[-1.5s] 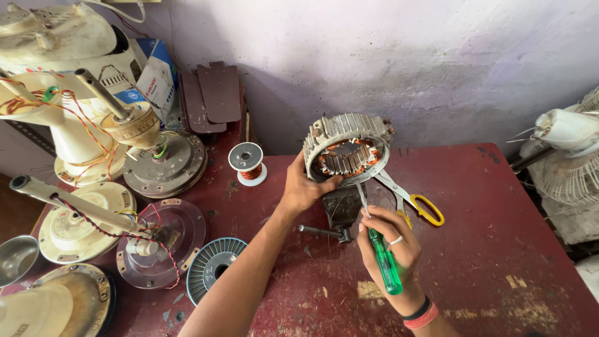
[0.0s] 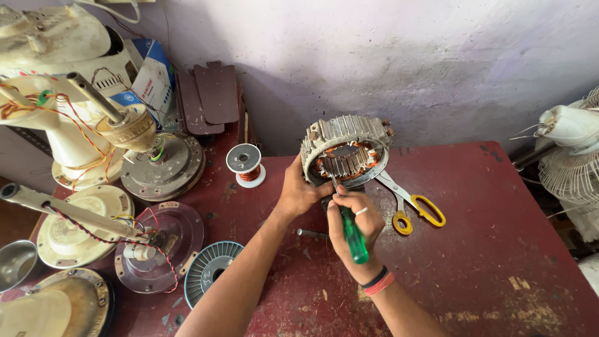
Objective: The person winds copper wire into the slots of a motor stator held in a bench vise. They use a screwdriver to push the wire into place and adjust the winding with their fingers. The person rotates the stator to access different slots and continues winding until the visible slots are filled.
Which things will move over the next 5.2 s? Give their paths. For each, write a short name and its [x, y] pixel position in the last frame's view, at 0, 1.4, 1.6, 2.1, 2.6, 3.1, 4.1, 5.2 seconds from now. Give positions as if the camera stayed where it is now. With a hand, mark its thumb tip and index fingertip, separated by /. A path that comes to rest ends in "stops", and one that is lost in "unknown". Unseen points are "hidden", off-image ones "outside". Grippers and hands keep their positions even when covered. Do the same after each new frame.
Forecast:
green-handled screwdriver: [347, 221] [352, 227] [354, 226] [379, 222] [379, 224] [420, 253] [388, 286] [388, 286]
thin copper wire strand: hidden hidden hidden [340, 203] [340, 203] [340, 203] [334, 190] [354, 220]
left hand: [337, 184]/[327, 154] [328, 182]/[323, 147] [331, 182]/[323, 145] [341, 180]/[327, 146] [342, 182]/[327, 149] [342, 185]/[328, 146] [312, 201]/[320, 187] [333, 214]/[356, 190]
right hand: [333, 199]/[337, 197] [339, 214]/[344, 214] [338, 213]/[343, 212] [363, 211]/[365, 209] [367, 209]/[369, 210] [400, 241]/[410, 247] [344, 193]/[350, 193] [352, 251]/[357, 254]

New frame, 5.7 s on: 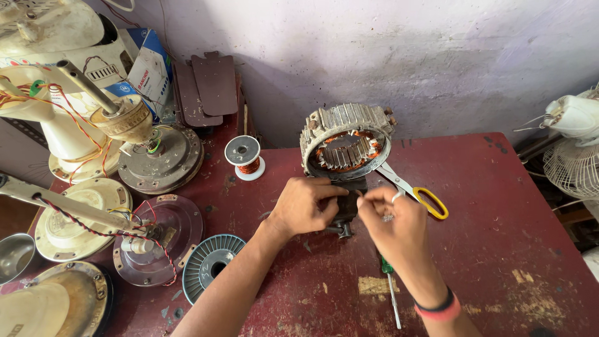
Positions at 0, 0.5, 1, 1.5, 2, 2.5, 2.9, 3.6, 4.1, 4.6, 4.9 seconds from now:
thin copper wire strand: [356, 194] [352, 183] [345, 186] [351, 186] [347, 161] [341, 155] [347, 177] [361, 184] [347, 185] [342, 183] [353, 182]
left hand: [333, 204]/[344, 191] [334, 177]/[293, 144] [335, 173]/[300, 139] [332, 176]/[303, 139] [275, 144]/[310, 139] [294, 125]/[332, 141] [293, 131]/[324, 134] [306, 177]/[323, 130] [337, 181]/[334, 144] stops
right hand: [361, 204]/[361, 202] [352, 166]/[356, 165] [346, 188]/[360, 183] [351, 191]/[354, 182] [349, 165]/[348, 154] [342, 160]/[345, 153] [348, 186]/[353, 174] [361, 191]/[364, 182] [354, 205]/[348, 189] [342, 187]/[349, 182] [354, 183]/[355, 186]

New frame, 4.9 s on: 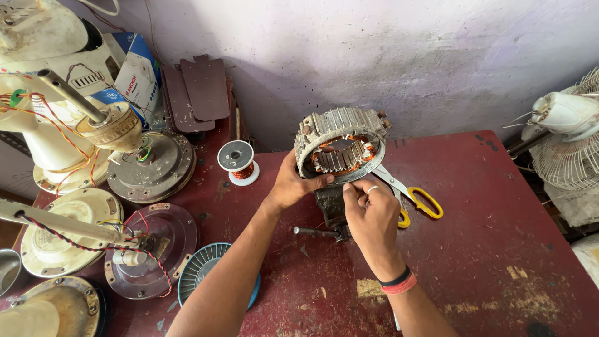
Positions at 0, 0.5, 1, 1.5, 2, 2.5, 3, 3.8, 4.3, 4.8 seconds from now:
thin copper wire strand: [347, 185] [353, 194] [354, 204] [355, 210] [355, 242] [357, 250] [348, 226] stops
left hand: [334, 181]/[328, 148] [333, 182]/[329, 148] [336, 179]/[317, 136] [335, 180]/[319, 137] [335, 179]/[320, 138] [333, 180]/[318, 138] [336, 179]/[320, 140] [336, 177]/[319, 136] [334, 177]/[319, 137] [335, 178]/[322, 140]
right hand: [348, 186]/[350, 189] [355, 192]/[359, 202] [355, 211]/[357, 218] [359, 222]/[359, 229] [365, 315]/[367, 323] outside [373, 174]/[391, 120] [342, 170]/[344, 143] [342, 174]/[343, 147] [357, 188]/[364, 181]

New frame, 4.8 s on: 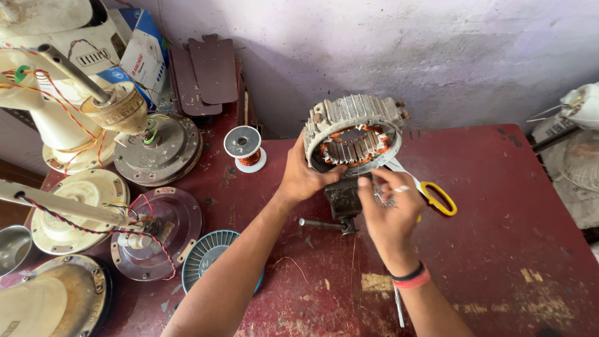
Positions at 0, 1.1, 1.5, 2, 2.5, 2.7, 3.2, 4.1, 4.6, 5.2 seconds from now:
thin copper wire strand: [357, 220] [357, 220] [351, 206] [324, 271] [320, 277] [311, 302] [330, 211] [335, 221] [359, 188] [336, 153]
left hand: [344, 171]/[332, 130] [345, 173]/[331, 129] [348, 174]/[326, 129] [352, 174]/[321, 119] [353, 180]/[317, 116] [353, 178]/[320, 119] [318, 177]/[315, 162] [335, 195]/[353, 183] [337, 192]/[343, 188] [340, 167]/[300, 117]
right hand: [367, 184]/[375, 176] [394, 262]/[391, 262] [352, 198]/[352, 201] [322, 280]/[323, 278] [318, 286]/[321, 283] [319, 308]/[319, 306] [338, 212]/[339, 212] [335, 225]/[342, 224] [364, 188]/[366, 184] [341, 150]/[346, 147]

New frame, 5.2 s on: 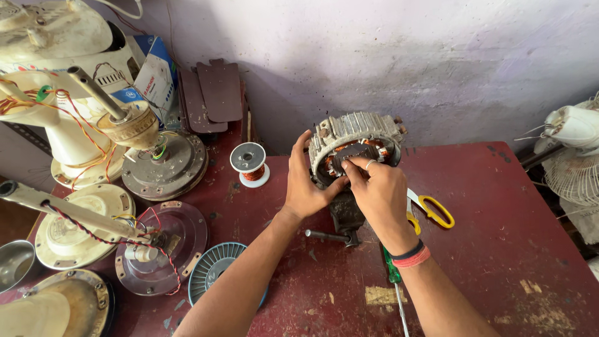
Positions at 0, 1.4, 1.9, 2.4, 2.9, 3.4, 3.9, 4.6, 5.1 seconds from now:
thin copper wire strand: [343, 165] [350, 181] [351, 178] [356, 194] [357, 192] [359, 201] [358, 209] [351, 208] [351, 208]
left hand: [345, 180]/[307, 133] [294, 153]/[325, 148] [302, 149]/[334, 150] [300, 149]/[325, 146] [342, 195]/[328, 139] [348, 185]/[338, 155] [348, 181]/[336, 151] [350, 185]/[336, 150] [348, 181]/[330, 140]
right hand: [346, 164]/[350, 161] [353, 188]/[352, 178] [353, 177]/[358, 166] [359, 196]/[362, 191] [360, 194]/[363, 189] [360, 207]/[362, 200] [359, 219]/[361, 212] [355, 177]/[361, 148] [354, 178]/[355, 150]

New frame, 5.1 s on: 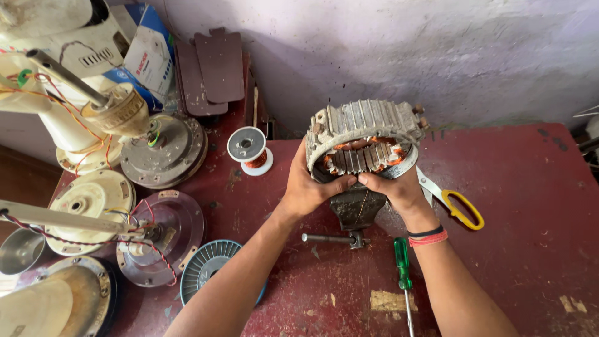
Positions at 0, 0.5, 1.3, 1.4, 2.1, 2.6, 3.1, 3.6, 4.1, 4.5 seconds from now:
thin copper wire strand: [362, 204] [362, 204] [362, 204] [362, 204] [362, 204] [362, 204] [351, 202] [345, 215] [352, 207] [356, 191]
left hand: [354, 182]/[335, 132] [353, 182]/[336, 132] [354, 186]/[341, 145] [353, 185]/[340, 146] [356, 194]/[345, 165] [348, 191]/[336, 156] [344, 191]/[332, 162] [344, 190]/[330, 152] [345, 184]/[333, 158] [346, 185]/[333, 158]
right hand: [362, 179]/[365, 143] [364, 180]/[364, 149] [363, 181]/[369, 145] [363, 182]/[371, 144] [370, 199]/[372, 170] [443, 154]/[462, 140] [371, 232]/[351, 217] [358, 242]/[349, 240] [366, 241]/[353, 233] [375, 207]/[359, 204]

